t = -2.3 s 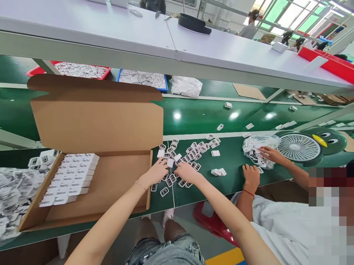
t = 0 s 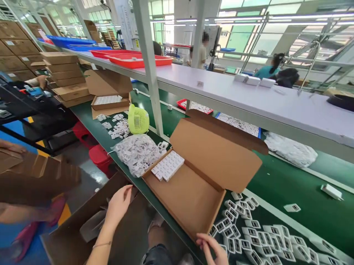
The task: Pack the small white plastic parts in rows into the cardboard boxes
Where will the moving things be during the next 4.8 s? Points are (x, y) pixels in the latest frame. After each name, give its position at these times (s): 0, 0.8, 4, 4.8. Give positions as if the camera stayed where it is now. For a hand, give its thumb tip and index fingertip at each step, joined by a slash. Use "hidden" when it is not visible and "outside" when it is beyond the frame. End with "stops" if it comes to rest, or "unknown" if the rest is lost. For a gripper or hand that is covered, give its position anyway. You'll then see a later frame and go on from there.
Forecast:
left hand: (134, 190)/(137, 187) (138, 168)/(143, 157) unknown
right hand: (204, 240)/(197, 237) (160, 146)/(159, 142) (251, 239)/(251, 234) (229, 255)/(223, 245)

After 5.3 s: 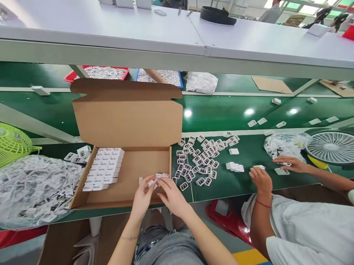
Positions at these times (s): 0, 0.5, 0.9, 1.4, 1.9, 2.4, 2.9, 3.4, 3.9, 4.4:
white plug insert: (153, 183) (154, 184) (190, 182) (201, 190) (188, 190) (186, 190) (186, 189) (186, 189) (186, 189) hidden
left hand: (155, 184)/(155, 178) (153, 182)/(152, 178) (165, 193)/(166, 189) (187, 188)/(182, 179) (188, 193)/(188, 185) (188, 193)/(187, 186) (188, 192)/(187, 185) (185, 190)/(187, 185) (187, 190)/(188, 186) (185, 198)/(182, 190)
right hand: (162, 193)/(156, 182) (157, 188)/(151, 180) (192, 184)/(188, 177) (203, 193)/(203, 187) (191, 192)/(187, 191) (190, 189)/(188, 186) (191, 190)/(189, 186) (191, 190)/(189, 186) (190, 190)/(188, 186) (192, 194)/(190, 185)

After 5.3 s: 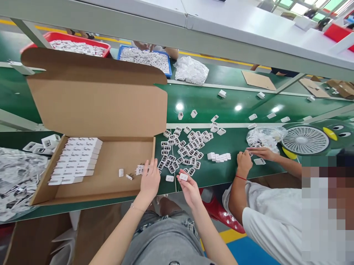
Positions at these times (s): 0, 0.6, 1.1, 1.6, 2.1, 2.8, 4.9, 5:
white plug insert: (184, 177) (170, 187) hidden hidden hidden hidden hidden hidden
left hand: (159, 176)/(163, 168) (165, 193)/(164, 179) (166, 193)/(166, 184) (166, 192)/(167, 184) (163, 190)/(166, 184) (164, 189)/(167, 184) (120, 182)/(119, 172) (119, 182)/(119, 172)
right hand: (183, 180)/(181, 172) (172, 190)/(169, 191) (165, 191)/(164, 190) (167, 189)/(166, 193) (168, 188)/(167, 191) (167, 188)/(166, 189) (188, 132)/(185, 127) (187, 134)/(184, 129)

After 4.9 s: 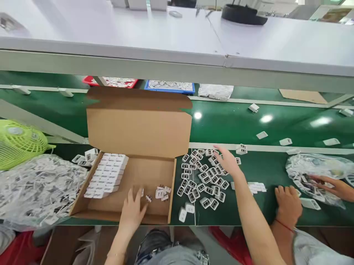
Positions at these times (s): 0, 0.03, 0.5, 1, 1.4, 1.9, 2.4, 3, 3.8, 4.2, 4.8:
white charger housing: hidden hidden hidden hidden hidden hidden (202, 205) (203, 205) (138, 185) (134, 190) (132, 187)
white plug insert: hidden hidden hidden (202, 239) (213, 231) (225, 213) (210, 211) (208, 212) hidden hidden hidden

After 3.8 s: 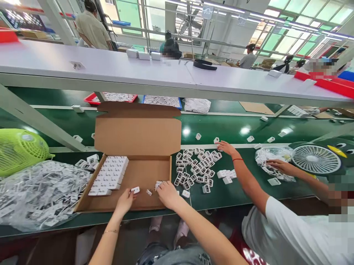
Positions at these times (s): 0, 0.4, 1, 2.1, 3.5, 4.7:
white charger housing: (186, 194) (186, 194) (186, 194) (186, 194) (186, 194) (192, 200)
white charger housing: (181, 191) (181, 191) (181, 191) (181, 191) (181, 191) (186, 200)
white charger housing: hidden hidden (202, 175) (202, 199) (203, 196) (175, 187)
white plug insert: hidden hidden (228, 203) (207, 194) (203, 196) hidden
left hand: (133, 189)/(135, 188) (134, 199)/(137, 194) (207, 186)/(208, 177) (204, 203)/(205, 197) (205, 198)/(205, 196) (182, 202)/(182, 196)
right hand: (161, 193)/(158, 191) (157, 189)/(154, 188) (230, 204)/(227, 199) (209, 198)/(208, 194) (206, 199)/(203, 198) (198, 203)/(189, 198)

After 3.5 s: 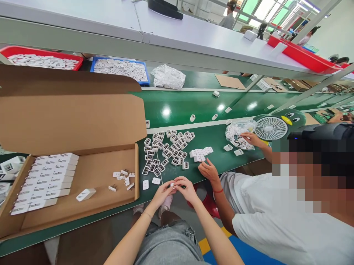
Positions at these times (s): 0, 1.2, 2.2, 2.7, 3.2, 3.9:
white charger housing: (156, 180) (161, 190) (106, 181) (76, 165) stops
white charger housing: (145, 185) (153, 191) (59, 222) (58, 225) (53, 224) (55, 226)
white charger housing: (86, 194) (86, 194) (86, 194) (86, 194) (77, 177) (70, 172)
white charger housing: (173, 185) (141, 183) (63, 218) hidden hidden (46, 214)
left hand: (174, 187)/(176, 183) (150, 196)/(151, 189) (63, 229)/(58, 215) (37, 235)/(61, 214) (47, 228)/(57, 211) (49, 230)/(58, 223)
right hand: (175, 187)/(173, 186) (167, 193)/(158, 191) (107, 184)/(106, 175) (75, 187)/(70, 179) (82, 182)/(76, 177) (62, 233)/(54, 227)

